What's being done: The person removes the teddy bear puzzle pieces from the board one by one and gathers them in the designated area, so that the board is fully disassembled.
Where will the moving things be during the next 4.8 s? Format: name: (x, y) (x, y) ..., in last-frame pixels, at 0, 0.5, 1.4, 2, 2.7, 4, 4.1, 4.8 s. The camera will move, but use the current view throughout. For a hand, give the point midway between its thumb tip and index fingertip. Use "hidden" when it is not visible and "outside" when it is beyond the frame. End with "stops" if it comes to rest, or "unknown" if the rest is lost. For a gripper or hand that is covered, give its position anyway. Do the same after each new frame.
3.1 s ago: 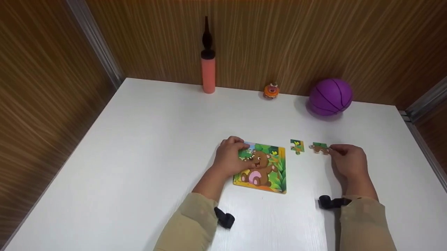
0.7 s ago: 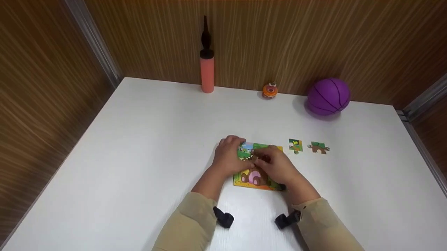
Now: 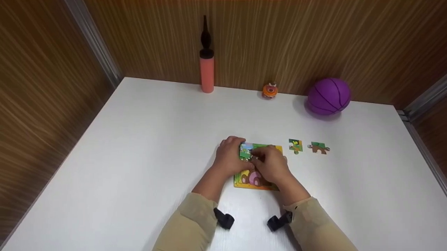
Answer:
green corner puzzle piece with blue sky: (247, 151) (246, 151) (258, 145) (293, 137) (327, 137) (342, 150) stops
right hand: (255, 154) (255, 155) (268, 147) (303, 141) (337, 140) (355, 151) stops

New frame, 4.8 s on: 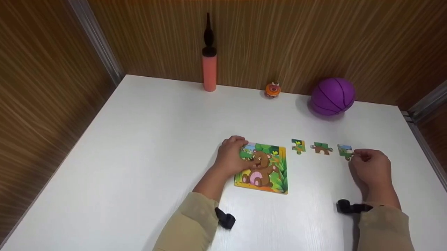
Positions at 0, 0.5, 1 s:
right hand: (359, 153) (355, 146) (326, 145)

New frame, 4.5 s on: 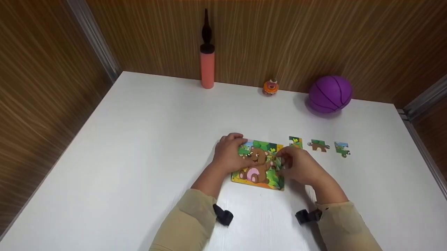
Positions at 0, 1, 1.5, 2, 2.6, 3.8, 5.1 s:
puzzle piece with bear's paw and leaves: (275, 162) (301, 145) (331, 142) (352, 143) (368, 147) (365, 150) hidden
right hand: (281, 164) (311, 143) (338, 139) (361, 140) (377, 145) (379, 148) (349, 132)

